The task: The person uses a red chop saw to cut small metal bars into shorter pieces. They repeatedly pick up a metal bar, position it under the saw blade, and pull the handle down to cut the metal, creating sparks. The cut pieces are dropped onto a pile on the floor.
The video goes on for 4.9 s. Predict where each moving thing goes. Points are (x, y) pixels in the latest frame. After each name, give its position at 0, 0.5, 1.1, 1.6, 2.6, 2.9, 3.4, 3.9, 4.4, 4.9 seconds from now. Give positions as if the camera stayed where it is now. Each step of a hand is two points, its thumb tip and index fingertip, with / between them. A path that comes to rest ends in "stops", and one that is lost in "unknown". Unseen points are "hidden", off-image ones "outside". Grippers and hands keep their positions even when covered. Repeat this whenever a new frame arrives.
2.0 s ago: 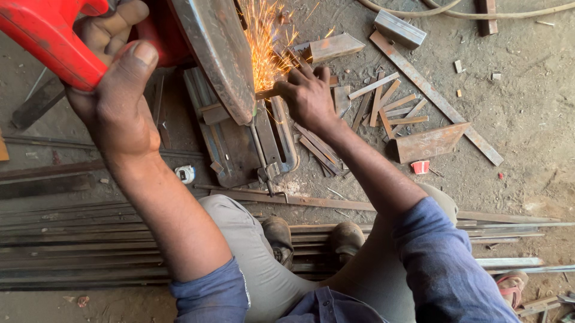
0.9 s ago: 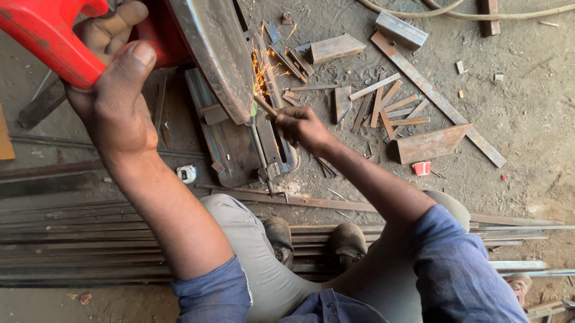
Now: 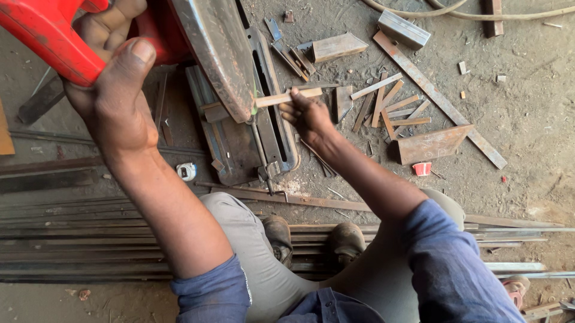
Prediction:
red chop saw: (196, 52) (198, 52) (205, 39) (207, 43) (210, 51) (204, 53) (202, 58) (205, 53) (199, 54) (197, 51)
short flat metal bar: (288, 97) (281, 107) (320, 105) (390, 100) stops
short flat metal bar: hidden hidden hidden hidden (314, 99) (313, 97) (303, 86) (301, 87) (288, 110) (276, 113)
left hand: (143, 55)/(117, 4) (144, 54)/(131, 16) (136, 39)/outside unknown
right hand: (297, 91)/(290, 95) (287, 103)/(279, 109) (312, 107)/(312, 103) (370, 103)/(376, 101) (319, 102)/(313, 100) (306, 96)/(301, 93) (289, 86)/(282, 85) (297, 89)/(283, 81) (272, 113)/(266, 102) (277, 109)/(271, 115)

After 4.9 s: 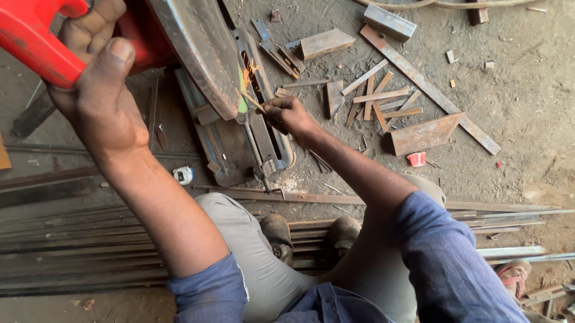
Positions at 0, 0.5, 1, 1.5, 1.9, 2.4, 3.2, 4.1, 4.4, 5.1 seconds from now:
short flat metal bar: (267, 112) (302, 77) (278, 75) (267, 93) (281, 83) (301, 92) (364, 95) stops
short flat metal bar: hidden hidden hidden hidden hidden hidden (320, 123) (285, 82) (287, 81) (279, 86)
left hand: (120, 53)/outside (124, 50)/outside (125, 52)/outside (126, 54)/outside (127, 55)/(108, 8) (122, 49)/(101, 16) (124, 39)/(93, 32) (132, 45)/(88, 5) (126, 53)/(116, 11) (128, 53)/(113, 5)
right hand: (268, 109)/(262, 115) (304, 71)/(301, 68) (287, 74)/(280, 70) (272, 96)/(265, 84) (289, 78)/(281, 77) (301, 96)/(298, 93) (327, 128)/(327, 121) (281, 82)/(269, 79) (270, 83)/(268, 82) (272, 85)/(262, 81)

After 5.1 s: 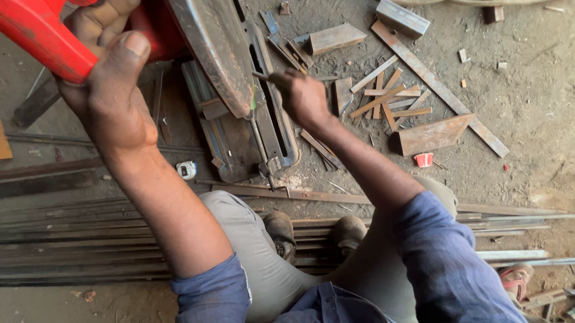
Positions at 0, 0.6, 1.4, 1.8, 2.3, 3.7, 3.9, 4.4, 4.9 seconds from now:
short flat metal bar: (286, 83) (279, 106) (298, 79) (294, 75) (292, 80) (382, 84) (372, 98) stops
short flat metal bar: hidden hidden hidden hidden hidden hidden hidden (320, 127) (297, 93)
left hand: (135, 49)/outside (130, 45)/outside (133, 49)/outside (133, 41)/outside (134, 50)/outside (124, 31)/(106, 58) (133, 30)/(115, 48) (135, 34)/(103, 36) (150, 41)/(96, 3)
right hand: (279, 81)/(269, 77) (276, 103)/(270, 111) (303, 70)/(302, 67) (299, 66)/(297, 67) (291, 74)/(292, 73) (357, 86)/(357, 84) (315, 128)/(323, 123) (316, 130)/(321, 129) (303, 99)/(298, 101)

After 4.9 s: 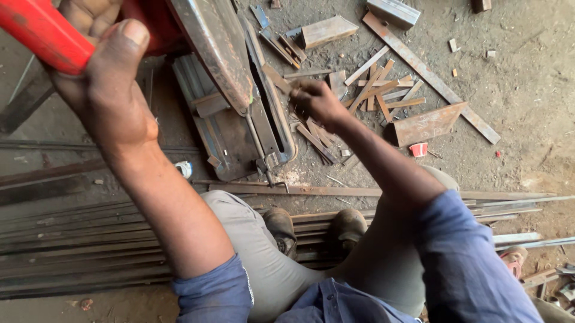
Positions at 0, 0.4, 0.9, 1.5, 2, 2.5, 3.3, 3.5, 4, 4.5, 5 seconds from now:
short flat metal bar: (289, 89) (275, 115) (277, 99) (305, 66) (291, 72) (291, 73) (289, 77) (283, 82) (346, 90) (377, 110) (377, 110)
left hand: (137, 36)/outside (134, 43)/outside (127, 44)/outside (118, 39)/outside (121, 38)/outside (123, 42)/outside (124, 40)/outside (125, 41)/outside (119, 29)/outside (112, 30)/(103, 59) (121, 35)/(93, 44)
right hand: (295, 95)/(291, 96) (277, 122)/(267, 102) (277, 105)/(268, 95) (301, 59)/(294, 60) (285, 69)/(280, 71) (284, 70)/(281, 71) (287, 72)/(280, 73) (284, 78)/(276, 82) (324, 91)/(321, 91) (305, 143)/(315, 130) (313, 132)/(311, 128)

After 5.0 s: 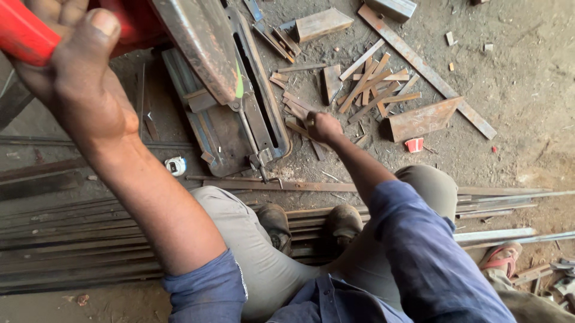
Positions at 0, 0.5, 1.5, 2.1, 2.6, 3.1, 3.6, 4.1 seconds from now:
short flat metal bar: (310, 121) (273, 106) (272, 98) (299, 63) (287, 70) (283, 73) (288, 72) (302, 90)
left hand: (106, 27)/(76, 37) (119, 31)/outside (112, 38)/outside (114, 34)/outside (111, 35)/outside (116, 36)/outside (118, 37)/outside (112, 27)/outside
right hand: (313, 127)/(310, 122) (279, 103)/(271, 98) (272, 96)/(268, 106) (305, 56)/(302, 52) (289, 64)/(291, 64) (280, 69)/(284, 70) (291, 67)/(293, 67) (300, 86)/(300, 85)

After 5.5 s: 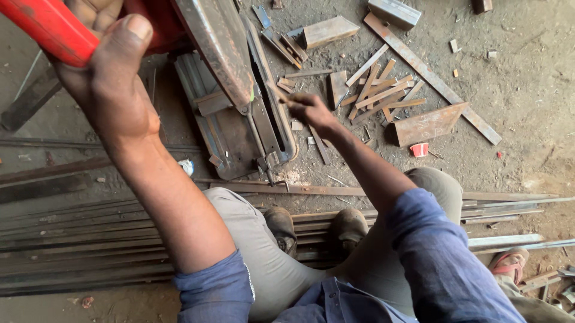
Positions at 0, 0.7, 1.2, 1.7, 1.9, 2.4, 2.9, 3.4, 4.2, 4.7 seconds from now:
short flat metal bar: (291, 104) (276, 103) (292, 74) (290, 79) (310, 39) (290, 68) (291, 69) (287, 80) (289, 72) (279, 81)
left hand: (139, 35)/(88, 9) (138, 36)/outside (140, 35)/outside (141, 35)/outside (140, 35)/outside (137, 39)/outside (135, 39)/outside (136, 35)/outside (136, 37)/outside (135, 36)/outside
right hand: (293, 106)/(285, 106) (277, 104)/(272, 113) (287, 76)/(281, 78) (293, 77)/(279, 74) (305, 38)/(300, 41) (291, 62)/(288, 66) (288, 65)/(283, 69) (280, 79)/(278, 75) (293, 72)/(285, 63) (284, 77)/(275, 77)

